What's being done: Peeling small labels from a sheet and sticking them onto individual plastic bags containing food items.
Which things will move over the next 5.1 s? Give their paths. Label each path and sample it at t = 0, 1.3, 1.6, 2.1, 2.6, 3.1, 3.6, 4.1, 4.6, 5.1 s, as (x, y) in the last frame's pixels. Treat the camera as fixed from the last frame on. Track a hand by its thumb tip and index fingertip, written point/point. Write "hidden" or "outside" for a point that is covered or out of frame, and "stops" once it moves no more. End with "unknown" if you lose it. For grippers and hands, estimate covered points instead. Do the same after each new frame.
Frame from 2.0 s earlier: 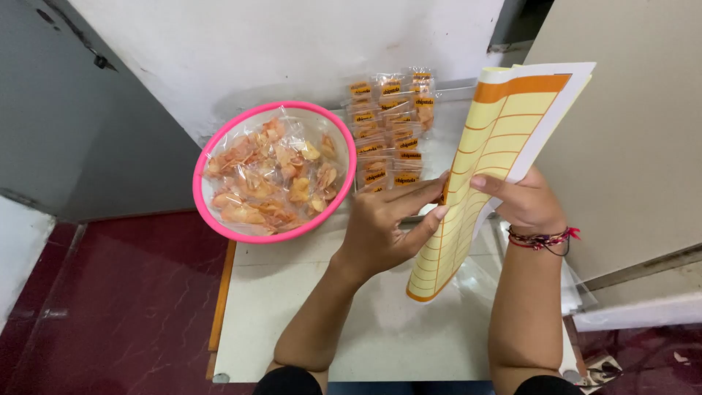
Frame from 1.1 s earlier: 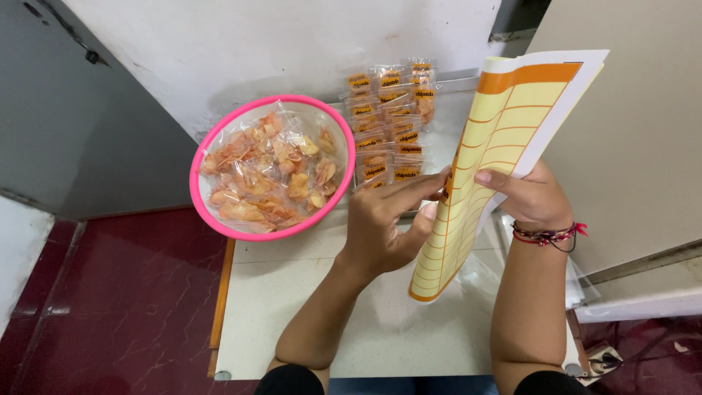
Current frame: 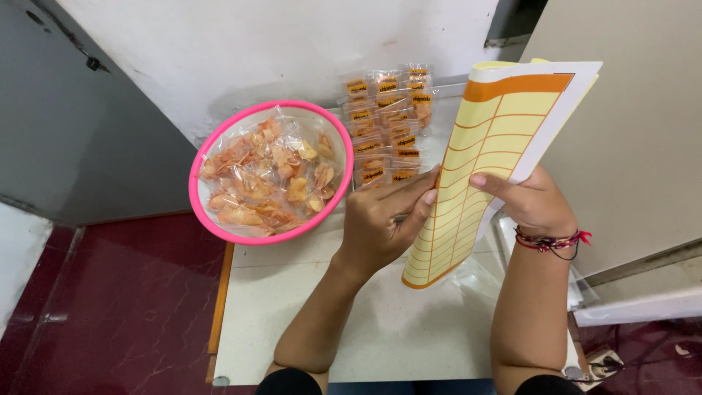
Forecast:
yellow label sheet: (483, 167) (481, 167) (489, 168) (490, 167) (503, 164) (506, 160) (456, 191) (441, 212) (435, 315) (435, 315)
small orange label: (437, 179) (435, 177) (442, 179) (439, 180) (425, 187) (401, 173) (395, 166) (413, 182) (399, 175) (421, 175)
left hand: (432, 192)/(442, 180) (419, 191)/(430, 182) (411, 192)/(436, 175) (421, 193)/(431, 173) (410, 182)/(427, 175) (388, 169)/(390, 175) (377, 167)/(378, 170) (392, 166)/(402, 181) (413, 185)/(407, 211) (423, 181)/(414, 210)
right hand: (479, 177)/(469, 145) (477, 177)/(468, 144) (482, 180)/(472, 155) (483, 181)/(473, 151) (498, 179)/(497, 134) (509, 174)/(509, 131) (459, 171)/(455, 133) (448, 164)/(480, 104) (440, 161)/(434, 135) (437, 172)/(427, 164)

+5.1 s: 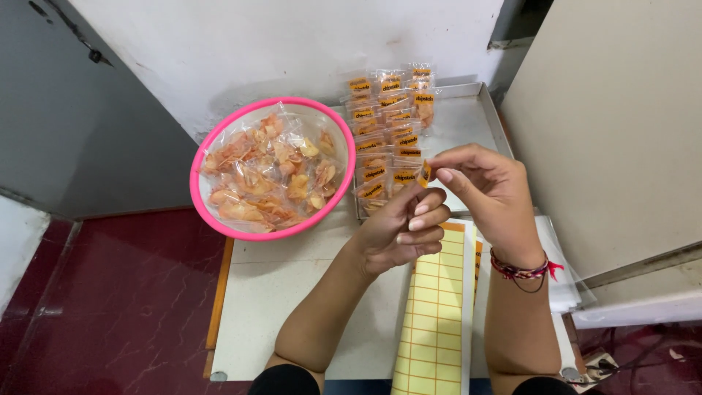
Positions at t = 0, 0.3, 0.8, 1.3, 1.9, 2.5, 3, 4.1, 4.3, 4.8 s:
small orange label: (424, 173) (426, 171) (425, 169) (481, 143) (488, 145) (478, 137) (476, 140) (486, 141) (482, 142) (458, 148)
clear bag of chips: hidden hidden hidden hidden (223, 158) (223, 158) (223, 158) (223, 158) (223, 155) (270, 137)
left hand: (427, 180)/(417, 208) (428, 179)/(420, 205) (423, 171)/(427, 191) (320, 138)/(312, 135) (298, 171)/(304, 163) (293, 153)/(295, 143) (321, 179)/(322, 159) (296, 122)/(254, 107) (231, 148)/(217, 141) (258, 115)/(260, 121)
right hand: (441, 171)/(432, 162) (434, 174)/(432, 164) (432, 165)/(437, 163) (495, 149)/(494, 149) (515, 149)/(506, 149) (504, 158)/(495, 144) (502, 164)/(494, 146) (513, 167)/(504, 146) (511, 167)/(498, 146) (483, 174)/(475, 154)

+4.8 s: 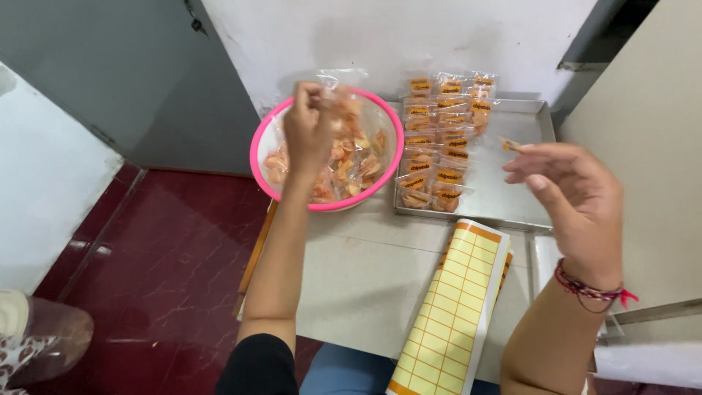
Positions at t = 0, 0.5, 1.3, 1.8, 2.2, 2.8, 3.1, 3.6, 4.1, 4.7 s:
small orange label: (511, 145) (572, 95) (554, 106) (551, 107) (524, 113) (518, 111) (514, 112) (520, 104) (528, 97) (536, 105)
clear bag of chips: (342, 108) (473, 178) (491, 187) (487, 198) (480, 186) (472, 183) (474, 183) (472, 179) (472, 180) (480, 179)
left hand: (332, 90)/(330, 98) (466, 150)/(470, 154) (476, 156)/(490, 161) (449, 145)/(456, 130) (496, 197)/(496, 172) (495, 197)/(490, 183) (499, 198)/(491, 184) (497, 196)/(485, 181) (495, 195)/(491, 172) (485, 179)/(490, 177)
right hand: (531, 173)/(527, 153) (530, 164)/(575, 113) (525, 155)/(564, 119) (525, 169)/(557, 122) (507, 167)/(535, 125) (490, 171)/(527, 119) (492, 170)/(523, 122) (488, 170)/(528, 115) (499, 175)/(536, 110) (507, 162)/(542, 118)

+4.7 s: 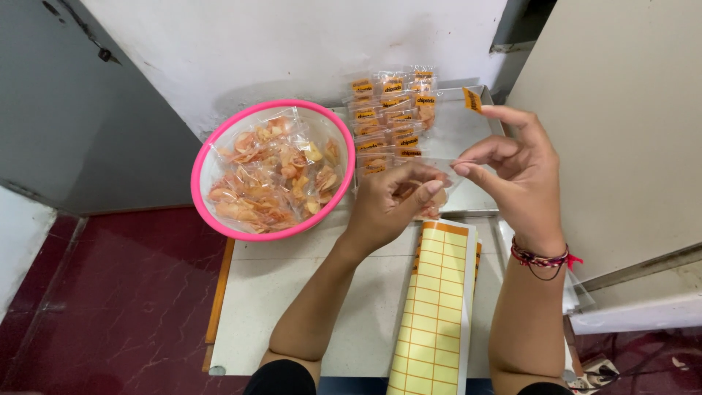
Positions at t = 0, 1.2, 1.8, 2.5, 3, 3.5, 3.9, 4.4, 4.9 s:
small orange label: (473, 101) (444, 176) stops
left hand: (437, 185)/(442, 180) (412, 167)/(435, 184) (448, 195)/(440, 193) (450, 194)/(440, 190) (442, 183)/(435, 182) (438, 181)/(434, 182) (437, 181)/(434, 180) (435, 176)/(435, 180) (428, 172)/(434, 186)
right hand: (455, 163)/(482, 114) (456, 173)/(461, 179) (455, 170)/(460, 180) (454, 173)/(458, 181) (455, 174)/(458, 182) (455, 173)/(457, 183) (455, 173)/(457, 182) (451, 175)/(454, 179) (449, 177)/(454, 180)

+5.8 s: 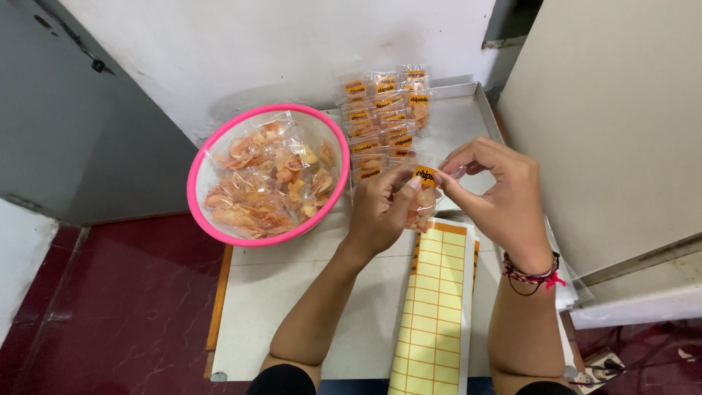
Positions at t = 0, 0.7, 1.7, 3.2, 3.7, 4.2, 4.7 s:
small orange label: (428, 176) (423, 174) (417, 172) (423, 188) stops
left hand: (417, 177)/(427, 185) (401, 179)/(425, 177) (400, 165)/(416, 182) (428, 184)/(426, 178) (420, 176)/(420, 177) (417, 172)/(416, 174) (416, 173)/(421, 178)
right hand: (434, 174)/(443, 176) (431, 172)/(439, 175) (433, 171)/(442, 154) (429, 177)/(430, 180) (424, 177)/(427, 178) (420, 178)/(428, 185) (427, 180)/(436, 186)

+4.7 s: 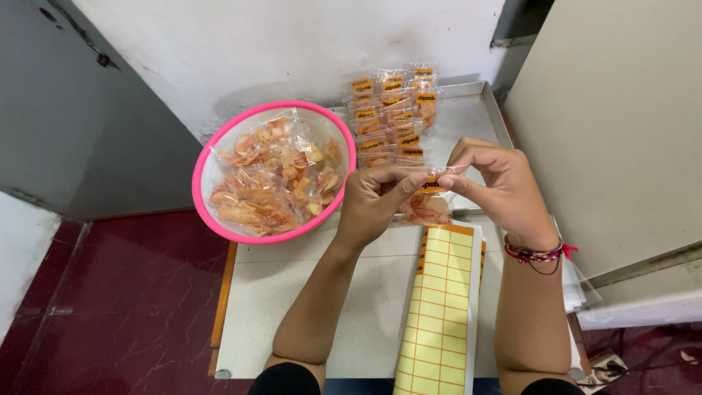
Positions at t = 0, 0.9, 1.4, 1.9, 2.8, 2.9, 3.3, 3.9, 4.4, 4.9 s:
small orange label: (430, 185) (429, 173) (432, 172) stops
left hand: (428, 173)/(432, 177) (423, 173)/(418, 186) (431, 175)/(433, 168) (426, 178)/(427, 184) (441, 182)/(434, 183) (438, 181)/(434, 181) (435, 182)/(431, 179) (440, 181)/(435, 180) (446, 181)/(438, 169) (435, 173)/(433, 165)
right hand: (437, 180)/(447, 186) (435, 186)/(441, 165) (437, 179)/(448, 179) (439, 178)/(448, 179) (442, 177)/(453, 180) (442, 176)/(453, 178) (442, 175)/(455, 177) (443, 176)/(445, 169) (444, 164)/(450, 174) (440, 165)/(445, 171)

